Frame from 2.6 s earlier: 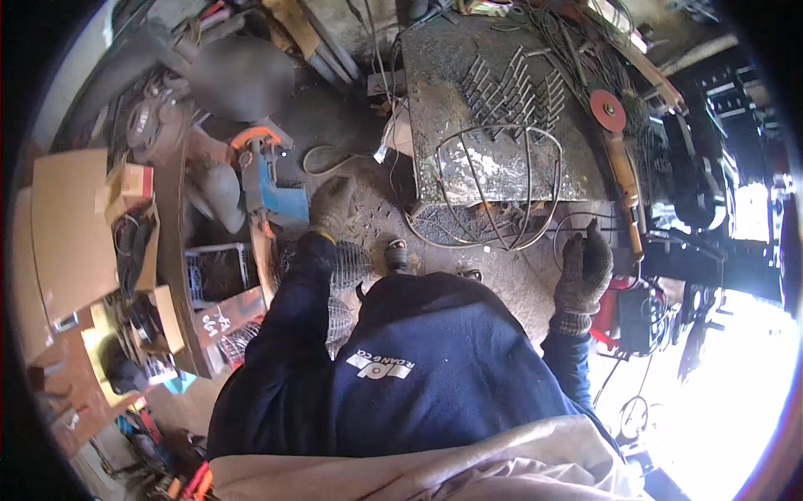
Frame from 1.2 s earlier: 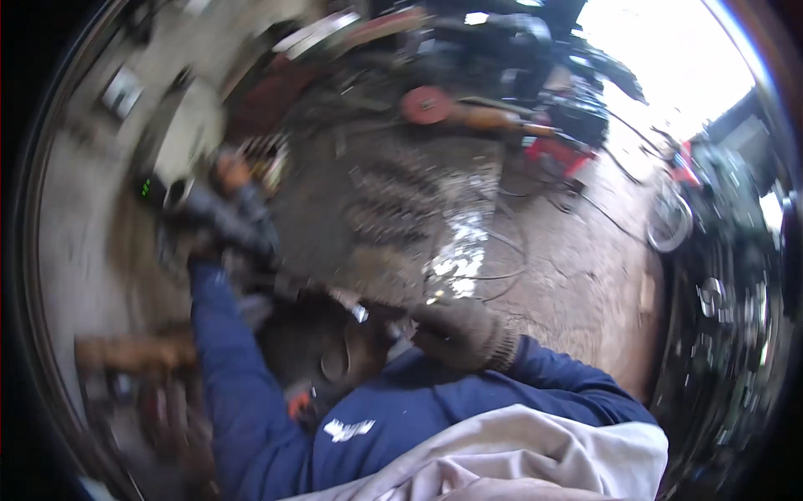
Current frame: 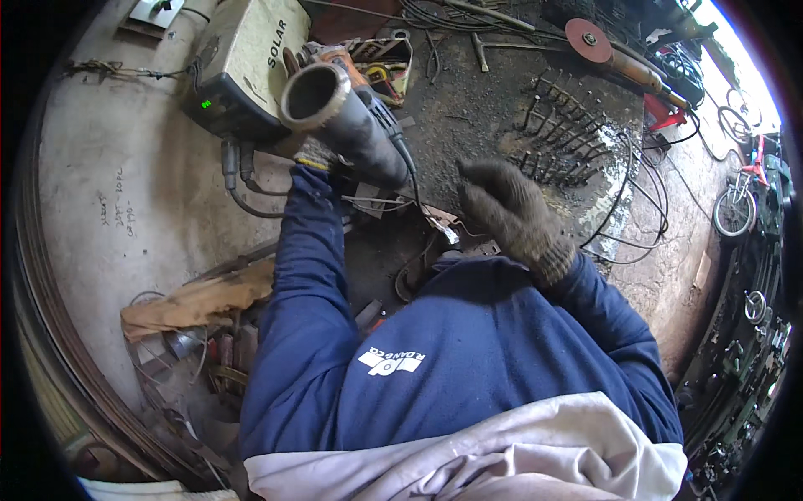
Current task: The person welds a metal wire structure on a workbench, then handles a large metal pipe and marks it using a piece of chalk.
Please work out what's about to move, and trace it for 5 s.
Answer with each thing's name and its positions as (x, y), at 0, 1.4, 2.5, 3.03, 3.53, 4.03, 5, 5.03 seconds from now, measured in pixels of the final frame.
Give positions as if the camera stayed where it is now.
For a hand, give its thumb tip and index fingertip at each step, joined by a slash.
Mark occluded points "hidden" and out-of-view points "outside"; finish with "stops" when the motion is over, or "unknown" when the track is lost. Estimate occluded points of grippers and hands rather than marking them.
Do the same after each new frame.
small orange and grey angle grinder: (349, 78) (444, 87) (449, 89) (442, 92) (440, 91) (440, 91) (442, 97) (442, 97)
small metal gauge with cross rod: hidden hidden hidden (311, 75) (318, 74) (293, 95) (216, 183) (223, 188)
left hand: (350, 87)/(332, 83) (369, 79)/(365, 63) (397, 126)/(405, 125) (303, 80)/(325, 61) (303, 56)/(320, 64) (338, 89)/(345, 79) (202, 136)/(242, 78) (201, 147)/(246, 83)
right hand: (467, 194)/(465, 168) (429, 109)/(427, 112) (470, 134)/(464, 103) (458, 128)/(455, 97) (453, 138)/(451, 106) (449, 139)/(448, 107) (427, 151)/(428, 106) (425, 160)/(421, 111)

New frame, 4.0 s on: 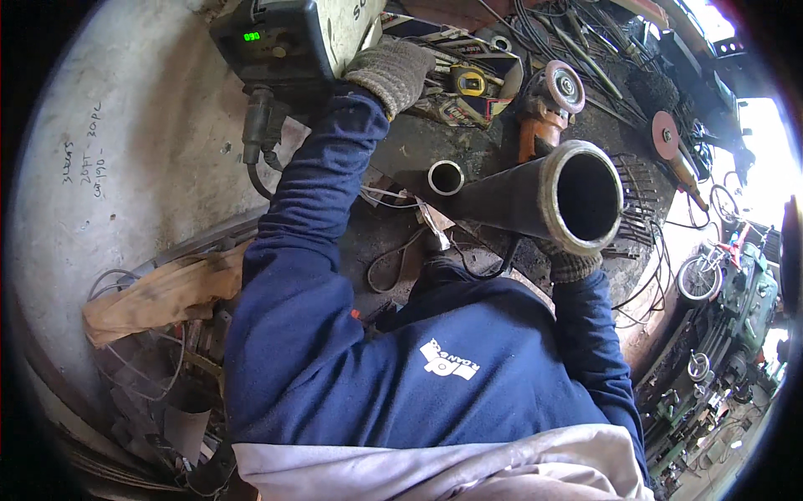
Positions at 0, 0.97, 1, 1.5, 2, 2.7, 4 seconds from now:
white chalk piece: hidden (379, 105) (420, 129) (553, 329) (650, 368) (661, 314) (668, 264)
small metal gauge with cross rod: (411, 80) (343, 236) (368, 255) (522, 376) (608, 373) (635, 279) (629, 266)
left hand: (411, 73)/(419, 64) (378, 149)/(457, 55) (380, 182)/(469, 74) (581, 323)/(574, 277) (636, 356)/(628, 338) (643, 286)/(637, 265) (639, 271)/(621, 258)
right hand: (530, 187)/(540, 155) (559, 234)/(576, 187) (561, 248)/(578, 198) (597, 371)/(637, 338) (645, 369)/(660, 356) (660, 316)/(658, 302) (667, 269)/(666, 256)

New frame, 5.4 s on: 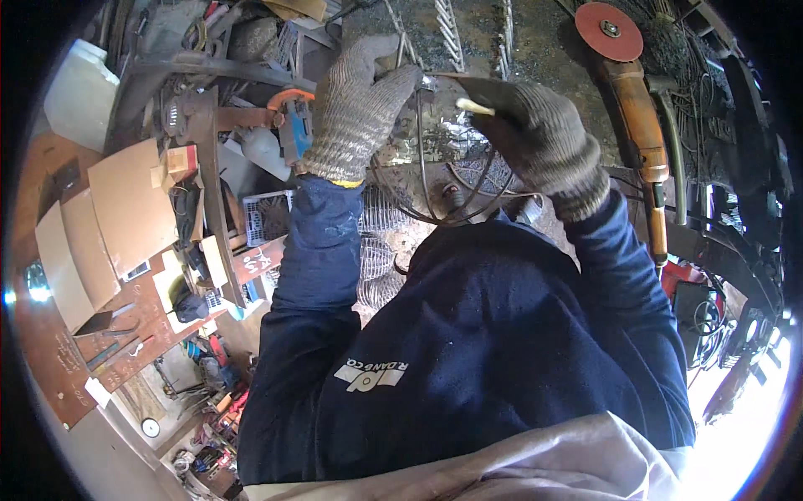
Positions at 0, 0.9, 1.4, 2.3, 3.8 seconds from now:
white chalk piece: (474, 108) (434, 94) (424, 90) (480, 98) (523, 109)
small metal gauge with cross rod: (404, 65) (405, 64) (406, 62) (375, 90) (398, 99)
left hand: (416, 74)/(394, 53) (407, 73)/(396, 50) (404, 74)/(395, 47) (375, 106)/(371, 81) (399, 105)/(398, 98)
right hand: (475, 120)/(470, 86) (444, 100)/(436, 84) (432, 93)/(435, 78) (492, 99)/(483, 92) (539, 117)/(527, 98)

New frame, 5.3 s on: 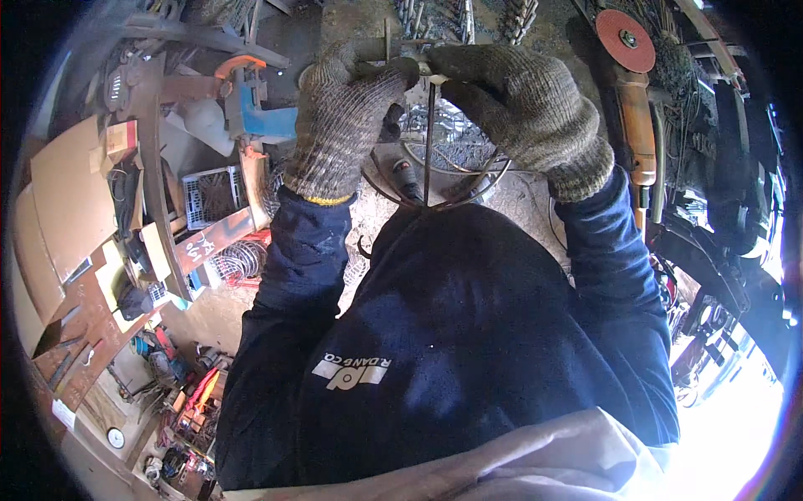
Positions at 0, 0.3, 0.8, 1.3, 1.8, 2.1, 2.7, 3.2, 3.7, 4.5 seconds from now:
white chalk piece: (437, 79) (434, 78) (452, 78) (446, 80) (500, 108) (500, 112) (469, 112) (436, 97) (467, 96) (501, 107)
small metal gauge with cross rod: (397, 56) (393, 52) (349, 64) (355, 78) (399, 77) (399, 75) (401, 78) (396, 72) (382, 72) (379, 91)
left hand: (409, 67)/(398, 57) (407, 73)/(396, 55) (363, 81)/(358, 65) (355, 91)/(350, 73) (409, 87)/(401, 73) (412, 86)/(404, 72) (410, 86)/(401, 70) (406, 87)/(398, 72) (388, 81)/(387, 67) (385, 108)/(377, 91)
right hand: (451, 90)/(439, 57) (445, 94)/(433, 61) (466, 87)/(460, 62) (460, 85)/(453, 57) (511, 117)/(507, 94) (510, 124)/(508, 102) (484, 123)/(477, 94) (452, 104)/(444, 74) (481, 108)/(477, 81) (511, 120)/(506, 98)

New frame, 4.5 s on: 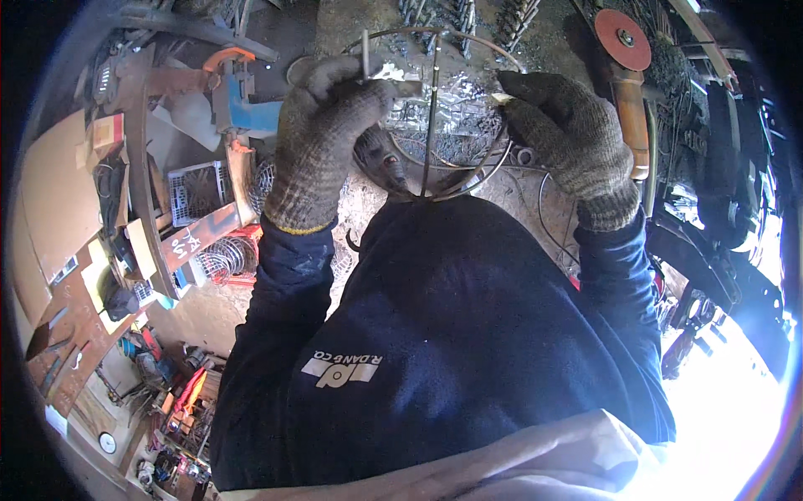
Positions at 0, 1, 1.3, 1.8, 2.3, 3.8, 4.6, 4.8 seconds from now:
white chalk piece: (501, 98) (474, 122) (456, 117) (437, 111) (451, 113) (493, 130) (431, 130) (430, 128)
small metal gauge with cross rod: (379, 78) (401, 86) (404, 86) (396, 80) (404, 87) (398, 106) (397, 99) (397, 99)
left hand: (386, 94)/(377, 78) (407, 97)/(392, 82) (410, 95)/(398, 73) (415, 94)/(395, 81) (410, 94)/(397, 76) (404, 113)/(390, 99) (410, 114)/(393, 98) (415, 112)/(398, 98)
right hand: (511, 111)/(506, 89) (484, 135)/(481, 105) (473, 129)/(465, 99) (452, 123)/(443, 95) (457, 119)/(450, 94) (501, 145)/(502, 120) (445, 144)/(441, 116) (444, 143)/(440, 115)

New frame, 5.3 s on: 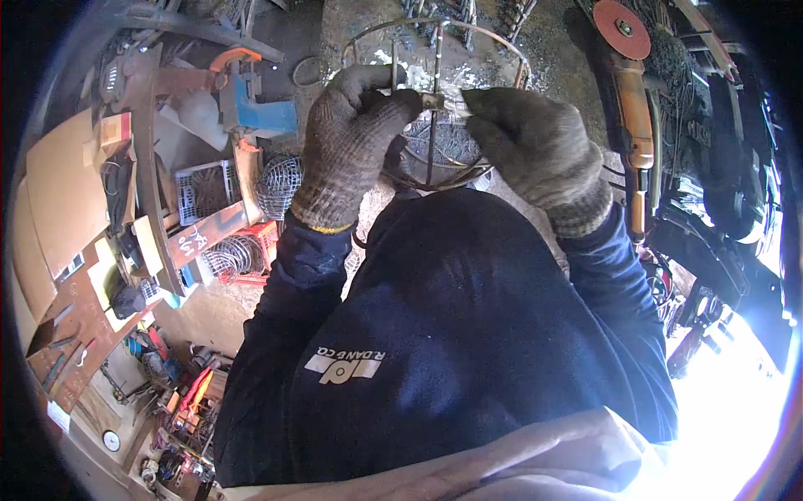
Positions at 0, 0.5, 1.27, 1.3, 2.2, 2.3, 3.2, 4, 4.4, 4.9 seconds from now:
white chalk piece: (462, 111) (438, 118) (436, 116) (436, 116) (525, 170) (520, 174) (432, 139) (443, 144) (433, 137) (438, 134)
small metal gauge with cross rod: (408, 93) (355, 87) (353, 82) (353, 82) (395, 103) (395, 105) (402, 103) (362, 96) (366, 105) (371, 108)
left hand: (412, 98)/(400, 84) (348, 97)/(347, 85) (346, 90)/(343, 77) (346, 90)/(344, 76) (405, 123)/(397, 96) (403, 121)/(398, 96) (416, 126)/(410, 109) (361, 105)/(371, 92) (362, 123)/(368, 100) (370, 124)/(377, 106)
right hand: (474, 122)/(472, 102) (454, 129)/(449, 109) (451, 129)/(452, 105) (448, 129)/(450, 104) (527, 186)/(526, 158) (524, 187)/(525, 162) (443, 159)/(443, 129) (453, 161)/(455, 135) (445, 151)/(450, 125) (447, 151)/(452, 119)

